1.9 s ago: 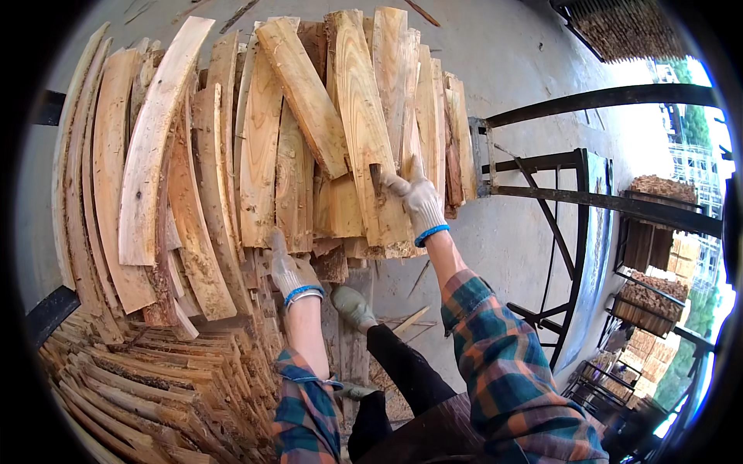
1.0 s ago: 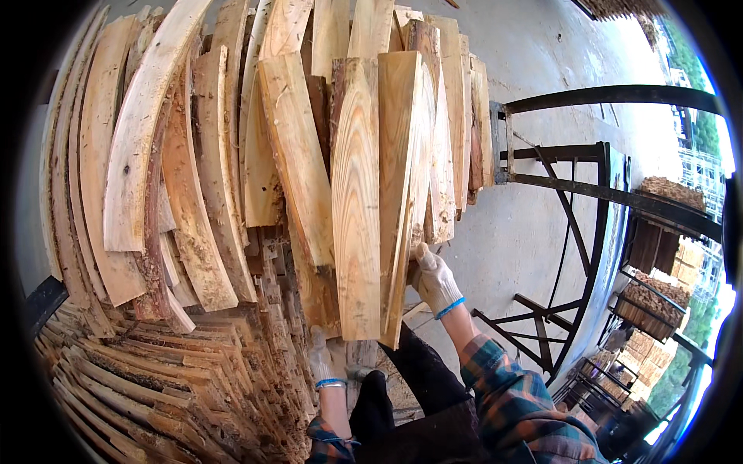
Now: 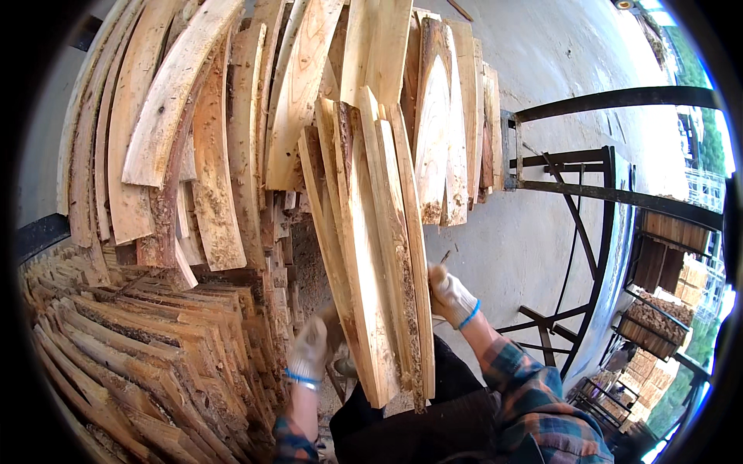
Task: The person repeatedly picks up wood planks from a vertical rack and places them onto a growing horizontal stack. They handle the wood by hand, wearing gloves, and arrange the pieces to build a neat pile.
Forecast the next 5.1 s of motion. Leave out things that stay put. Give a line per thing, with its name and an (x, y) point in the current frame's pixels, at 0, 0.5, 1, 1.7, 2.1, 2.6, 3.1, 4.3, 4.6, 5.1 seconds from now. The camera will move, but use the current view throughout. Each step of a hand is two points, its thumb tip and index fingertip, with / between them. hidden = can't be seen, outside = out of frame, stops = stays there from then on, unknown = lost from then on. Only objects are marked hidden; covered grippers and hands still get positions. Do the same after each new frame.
bundle of wood planks: (374, 249) (396, 303) hidden hidden hidden hidden hidden hidden hidden hidden
left hand: (326, 329)/(315, 304) (382, 368)/(355, 314) unknown
right hand: (418, 276)/(406, 274) (464, 298)/(442, 290) unknown

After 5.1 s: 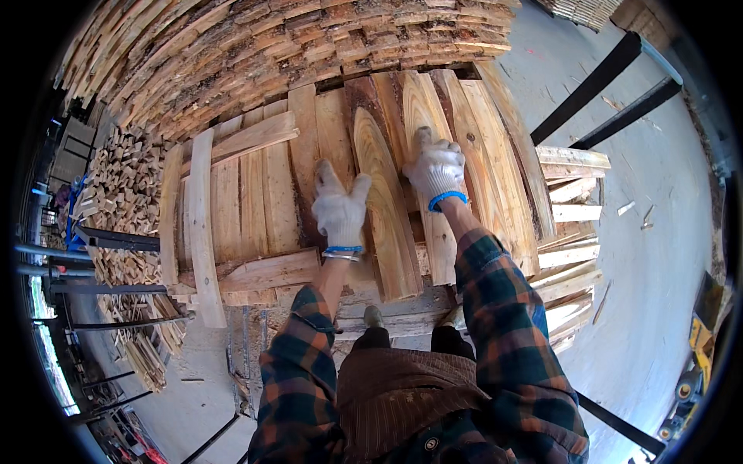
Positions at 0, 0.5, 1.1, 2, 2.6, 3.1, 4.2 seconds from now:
bundle of wood planks: (418, 180) (418, 180) (418, 180) (398, 162) (386, 162) (390, 172) (392, 166)
plank with dark bark tip: (381, 191) (338, 205) (259, 222) (252, 217) stops
pale plank with arched grain: (432, 180) (510, 311) (463, 271) (489, 196) (489, 196) (489, 196) (497, 187)
left hand: (367, 176)/(322, 162) (341, 190)/(319, 152) (275, 214)/(246, 185) (418, 225)/(401, 176) (407, 206)/(416, 171) (419, 293)/(389, 249) (420, 235)/(393, 201)
right hand: (409, 167)/(428, 134) (514, 314)/(532, 289) (477, 264)/(498, 254) (419, 136)/(421, 120) (373, 116)/(383, 108) (365, 133)/(384, 119) (496, 213)/(482, 164)

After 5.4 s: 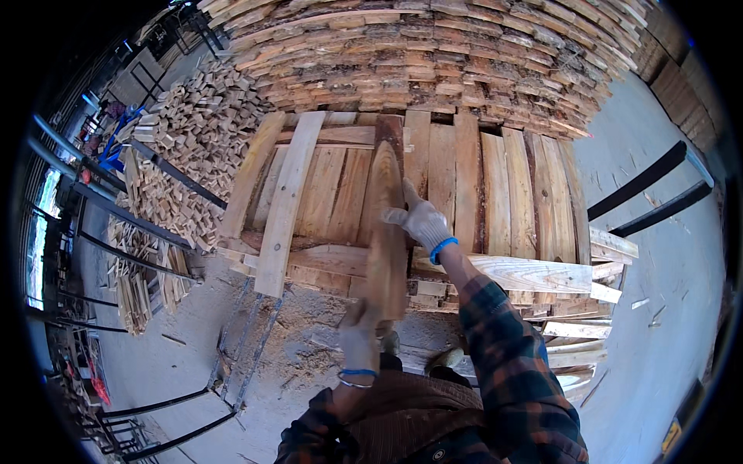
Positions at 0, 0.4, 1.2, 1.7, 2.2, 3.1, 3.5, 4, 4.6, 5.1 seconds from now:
plank with dark bark tip: (387, 215) (477, 177) (487, 155) (497, 157) (544, 169) hidden hidden hidden hidden hidden
bundle of wide wood planks: hidden hidden hidden hidden (608, 351) (577, 361) (581, 365) (562, 358) (567, 362) (571, 358)
left hand: (375, 309)/(371, 300) (318, 230)/(284, 210) (284, 216)/(259, 197) (275, 215)/(259, 195) (355, 201)/(333, 173) (552, 335)/(549, 311) (545, 341)/(543, 325) (495, 338)/(496, 333) (508, 340)/(514, 328) (516, 343)/(515, 334)
right hand: (388, 220)/(411, 186) (488, 214)/(482, 170) (499, 157)/(481, 141) (507, 162)/(485, 143) (513, 266)/(526, 241) (516, 407)/(510, 405) (520, 373)/(520, 373) (512, 406)/(498, 400) (506, 388)/(505, 382) (523, 383)/(514, 376)

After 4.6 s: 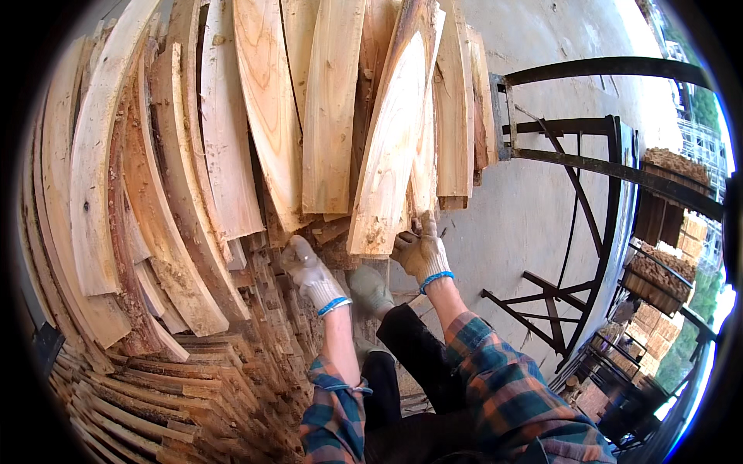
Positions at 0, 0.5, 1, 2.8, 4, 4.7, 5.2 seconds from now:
bundle of wide wood planks: (348, 128) (329, 145) (333, 141) (332, 260) (341, 289) (341, 257) (336, 255)
left hand: (306, 263)/(278, 253) (309, 270)/(289, 259) (284, 260)/(286, 244) (311, 310)/(303, 295) (291, 320)/(307, 298) (272, 264)/(287, 255) (293, 280)/(302, 272)
right hand: (413, 229)/(398, 228) (406, 225)/(387, 227) (402, 194)/(399, 187) (399, 255)/(387, 255) (392, 307)/(399, 286) (405, 251)/(391, 253) (393, 246)/(379, 253)

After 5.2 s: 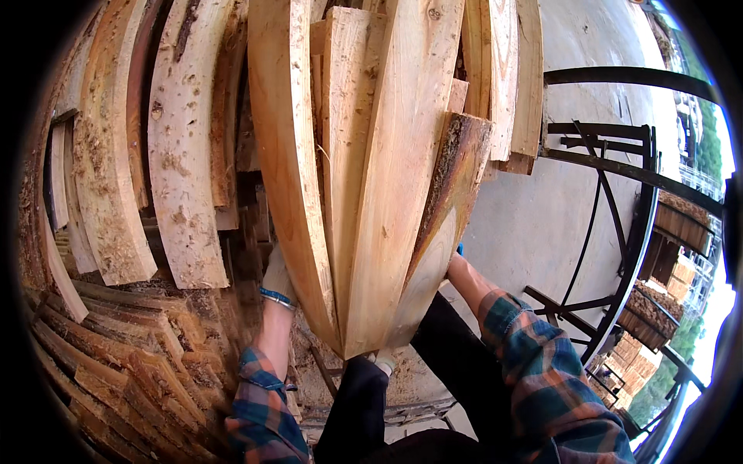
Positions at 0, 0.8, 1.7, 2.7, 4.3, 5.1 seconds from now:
bundle of wide wood planks: (371, 186) (391, 238) hidden hidden hidden hidden
left hand: (285, 235)/(298, 227) (303, 322)/(312, 299) unknown
right hand: (423, 216)/(404, 221) (454, 247)/(429, 256) unknown

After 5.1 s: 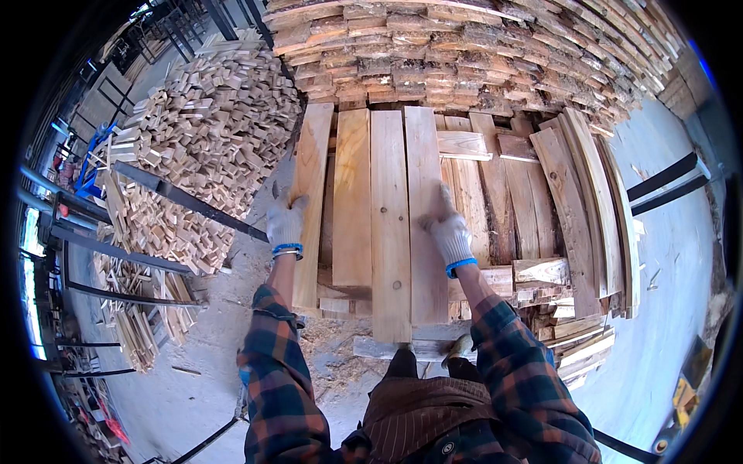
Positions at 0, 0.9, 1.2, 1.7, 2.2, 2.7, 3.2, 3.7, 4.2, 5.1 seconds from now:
long pale knotty plank: (390, 223) (390, 224) (355, 204) (312, 208) stops
short yellowish plank: (352, 197) (352, 197) (354, 197) (358, 197) (350, 198) (347, 198) (368, 207) (345, 209) (423, 236) (340, 216)
long pinkish-white plank: (427, 215) (476, 225) (481, 223) (475, 217) stops
left hand: (304, 199)/(290, 191) (399, 223)/(399, 189) (344, 204)/(334, 168) (293, 217)/(291, 190) (290, 219)/(283, 213) (289, 212)/(288, 207) (286, 210)/(278, 205) (288, 211)/(283, 208) (294, 207)/(289, 208) (295, 206)/(289, 209)
right hand: (423, 225)/(446, 193) (470, 228)/(475, 198) (478, 225)/(483, 194) (358, 216)/(379, 191) (347, 218)/(369, 190) (346, 215)/(368, 190) (365, 224)/(386, 193) (341, 223)/(362, 199) (457, 197)/(421, 190) (342, 216)/(359, 212)

